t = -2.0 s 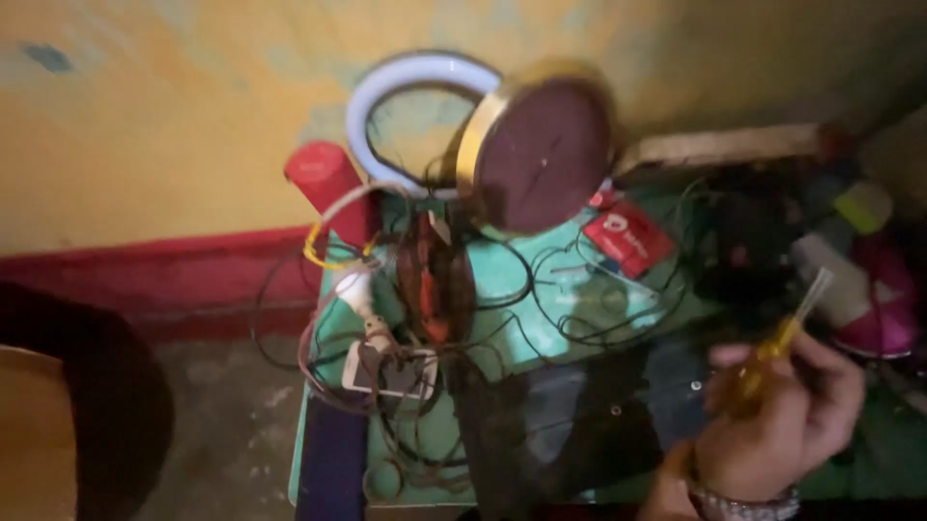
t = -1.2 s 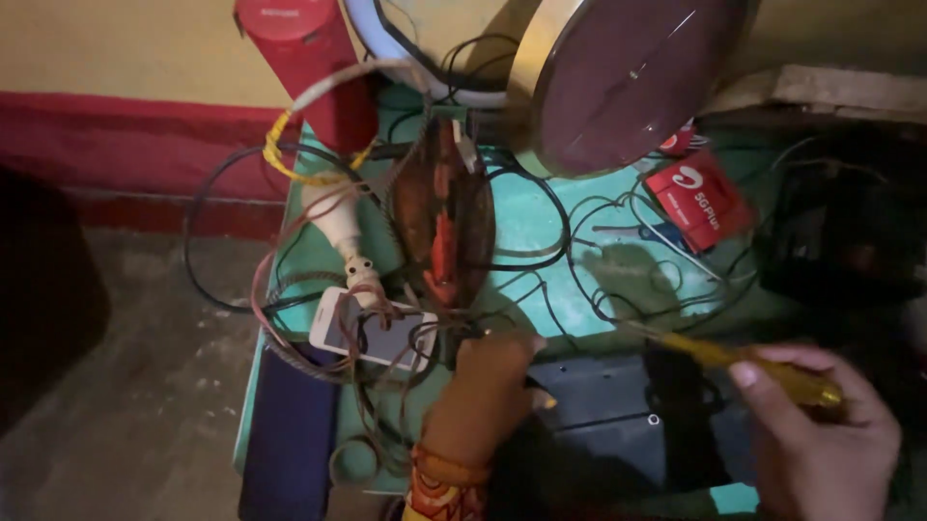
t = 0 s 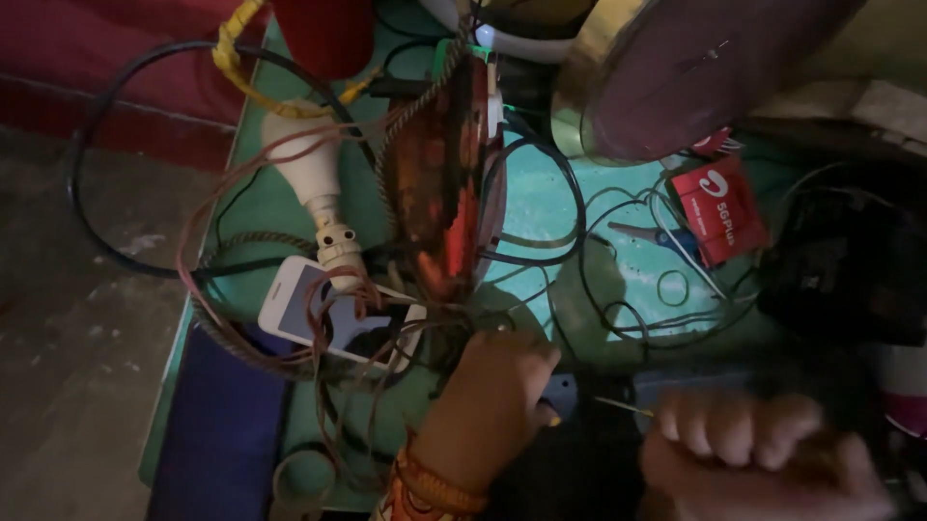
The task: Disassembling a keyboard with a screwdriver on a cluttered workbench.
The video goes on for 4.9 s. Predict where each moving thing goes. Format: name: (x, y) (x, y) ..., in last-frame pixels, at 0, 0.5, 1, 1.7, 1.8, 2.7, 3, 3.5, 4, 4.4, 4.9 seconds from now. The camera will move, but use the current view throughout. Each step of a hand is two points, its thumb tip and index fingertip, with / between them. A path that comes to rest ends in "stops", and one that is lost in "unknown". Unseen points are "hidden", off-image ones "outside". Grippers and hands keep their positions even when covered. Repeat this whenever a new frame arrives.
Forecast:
yellow-handled screwdriver: (659, 415) (700, 398) (686, 405) hidden hidden (772, 351) (750, 374) (822, 460) (675, 462) (648, 438) (639, 429)
black keyboard: (688, 441) (669, 433) (671, 430) (699, 416) (699, 416) (675, 430) (678, 433) (668, 433) (663, 437) stops
left hand: (555, 419)/(553, 369) (550, 409)/(551, 359) (548, 406)/(545, 367) (555, 398)/(552, 367) (556, 397)/(554, 369) (551, 413)/(556, 358) stops
right hand: (848, 432)/(770, 460) (780, 387)/(696, 405) (755, 405)/(667, 411) (714, 470)/(645, 428) (725, 466)/(635, 433) (905, 361)/(792, 370) (789, 354)/(771, 340) (811, 438)/(801, 421) (690, 488)/(682, 446) (656, 448)/(643, 421) (624, 441)/(612, 403)

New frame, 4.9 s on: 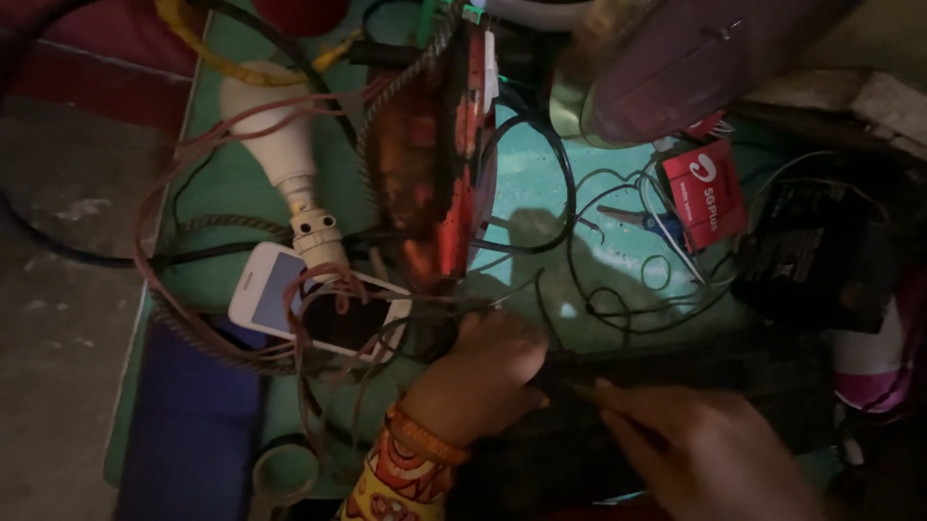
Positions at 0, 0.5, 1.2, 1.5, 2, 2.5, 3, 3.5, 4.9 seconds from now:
yellow-handled screwdriver: (630, 421) (603, 376) (593, 374) (579, 361) (598, 379) (611, 388) (584, 371) (632, 404) (597, 379)
black keyboard: (645, 421) (624, 415) (620, 413) (634, 414) (629, 408) (640, 416) (629, 414) stops
right hand: (615, 433)/(603, 394) (603, 407)/(588, 385) (579, 377)/(588, 404) (599, 380)/(604, 382) (606, 405)/(579, 365) (585, 366)/(583, 383) (597, 409)/(574, 363) (635, 390)/(601, 381) (586, 366)/(586, 369)

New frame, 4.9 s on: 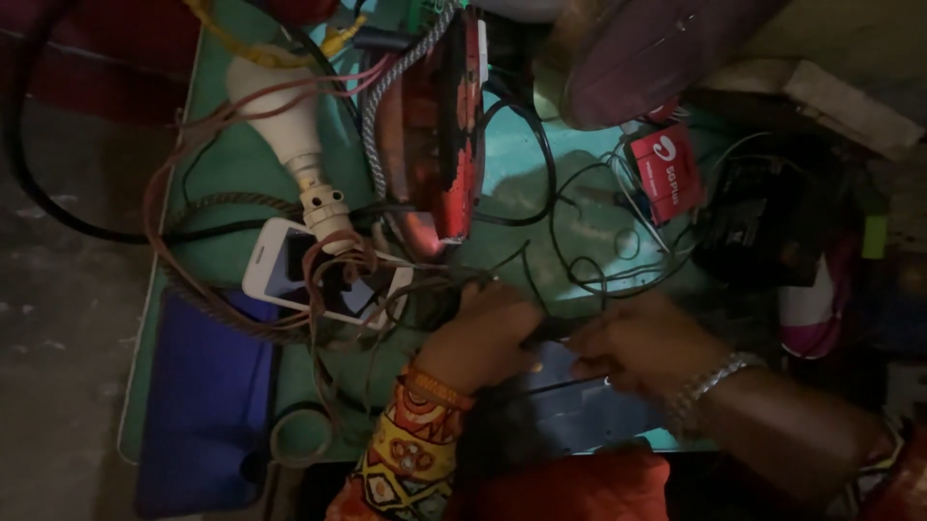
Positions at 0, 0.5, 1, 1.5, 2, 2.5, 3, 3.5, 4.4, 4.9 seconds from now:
yellow-handled screwdriver: (588, 355) (592, 342) (580, 340) (597, 345) (616, 350) (621, 370) (609, 350) (597, 340) (581, 332) (617, 367)
left hand: (531, 370)/(529, 335) (523, 356)/(521, 344) (521, 353)/(523, 341) (524, 358)/(525, 331) (527, 364)/(524, 328) (533, 365)/(528, 327) (539, 364)/(532, 327) (541, 357)/(552, 268) (523, 337)/(550, 254) (539, 364)/(546, 261)
right hand: (579, 342)/(578, 345) (577, 349)/(580, 347) (592, 357)/(571, 345) (604, 373)/(604, 352) (604, 358)/(588, 324) (597, 368)/(592, 348) (588, 344)/(596, 376) (587, 341)/(586, 354) (606, 374)/(584, 330) (610, 351)/(596, 359)

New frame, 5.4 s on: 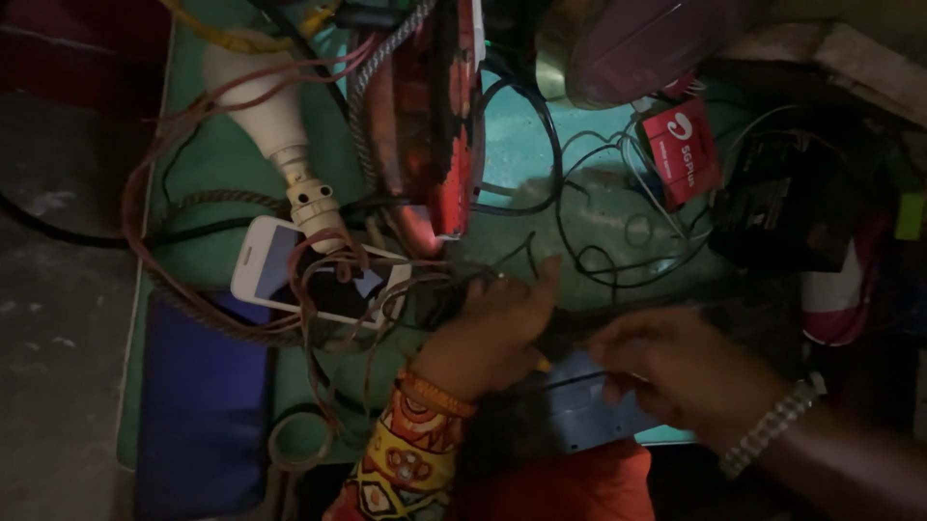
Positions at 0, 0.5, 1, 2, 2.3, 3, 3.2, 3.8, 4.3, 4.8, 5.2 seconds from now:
yellow-handled screwdriver: (617, 362) (594, 349) (586, 349) (625, 386) (622, 371) (598, 344) (584, 344) (686, 334) (896, 406) (886, 416) (798, 391)
black keyboard: (618, 372) (614, 373) (615, 374) (637, 380) (641, 378) (620, 369) (615, 373) (635, 383) (657, 400) (680, 406) (659, 387)
left hand: (539, 366)/(549, 260) (524, 347)/(552, 260) (531, 360)/(558, 258) (550, 364)/(550, 252) (550, 365)/(556, 253) (544, 362)/(554, 251) (541, 362)/(552, 247) (546, 362)/(554, 261) (537, 378)/(554, 331) (673, 364)/(665, 316) (638, 346)/(645, 311)
right hand: (597, 347)/(590, 355) (574, 348)/(578, 355) (602, 373)/(570, 341) (630, 374)/(616, 375) (614, 372)/(604, 365) (579, 347)/(579, 337) (605, 368)/(597, 359) (712, 374)/(704, 345) (906, 423)/outside (894, 435)/outside (810, 397)/(824, 395)

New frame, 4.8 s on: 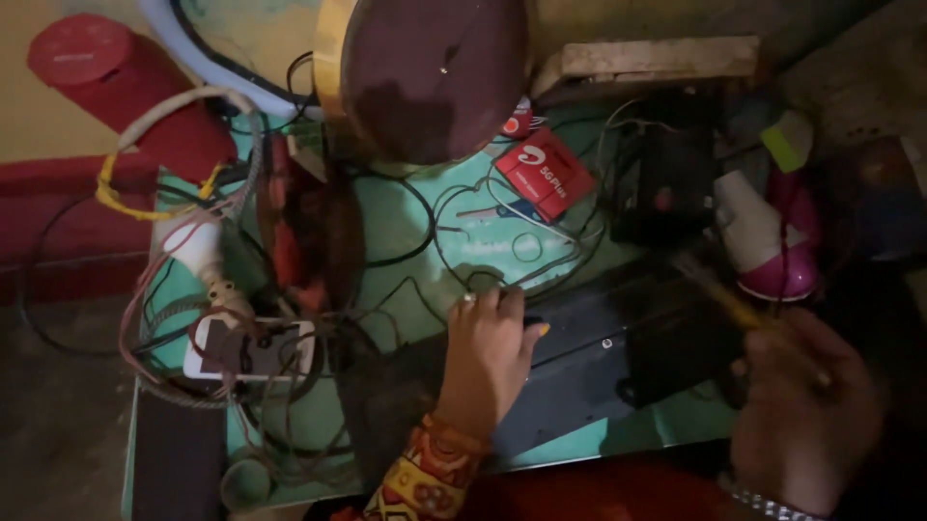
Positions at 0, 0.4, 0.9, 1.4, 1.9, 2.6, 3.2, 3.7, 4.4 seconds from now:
yellow-handled screwdriver: (753, 321) (659, 322) (648, 329) (632, 337) (618, 351) (610, 347) (569, 321) (563, 314) (781, 419)
black keyboard: (558, 365) (551, 349) (546, 324) (548, 320) (544, 324) (531, 341) (531, 362) (531, 365) (559, 366)
left hand: (542, 330)/(520, 292) (523, 326)/(519, 294) (522, 326)/(526, 290) (514, 327)/(524, 287) (523, 337)/(521, 288) (523, 345)/(516, 331) (524, 341)/(519, 342) (527, 332)/(521, 339) (611, 382)/(612, 331)
right hand: (759, 336)/(801, 323) (667, 323)/(685, 319) (665, 324)/(682, 326) (630, 336)/(651, 332) (615, 352)/(631, 347) (606, 364)/(607, 346) (565, 322)/(554, 338) (593, 339)/(563, 316) (732, 409)/(739, 410)

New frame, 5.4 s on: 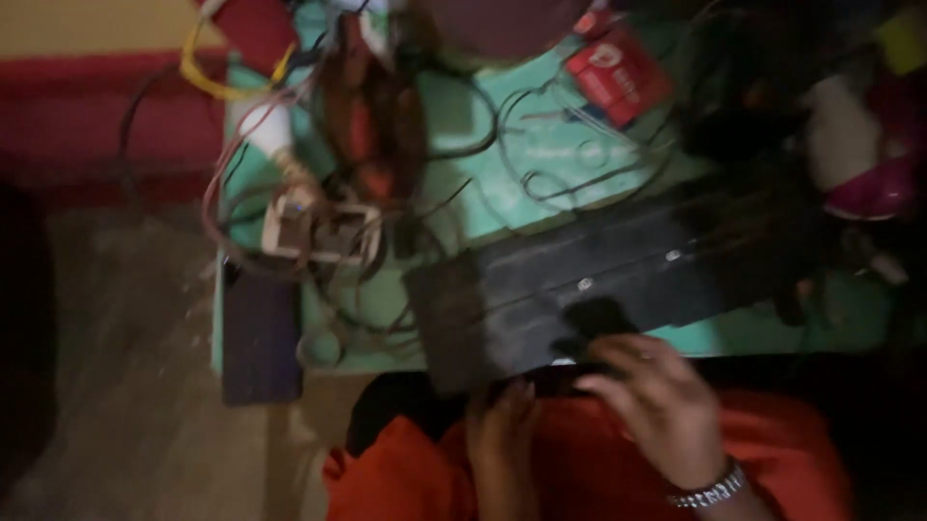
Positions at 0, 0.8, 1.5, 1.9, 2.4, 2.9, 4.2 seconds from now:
yellow-handled screwdriver: hidden (430, 372) (722, 186) (637, 216) (775, 196) (694, 236) (675, 253)
black keyboard: (608, 281) (573, 285) (522, 289) (567, 265) (610, 249) (608, 250) (596, 225)
left hand: (514, 403)/(495, 388) (440, 387)/(450, 366) (426, 394)/(371, 357) (501, 241)/(495, 211) (606, 226)/(572, 216) (563, 168)/(555, 160) (612, 219)/(559, 209)
right hand: (588, 381)/(604, 356) (456, 398)/(421, 355) (660, 180)/(657, 164) (615, 218)/(622, 202) (774, 201)/(797, 187) (707, 252)/(708, 233) (681, 267)/(681, 250)

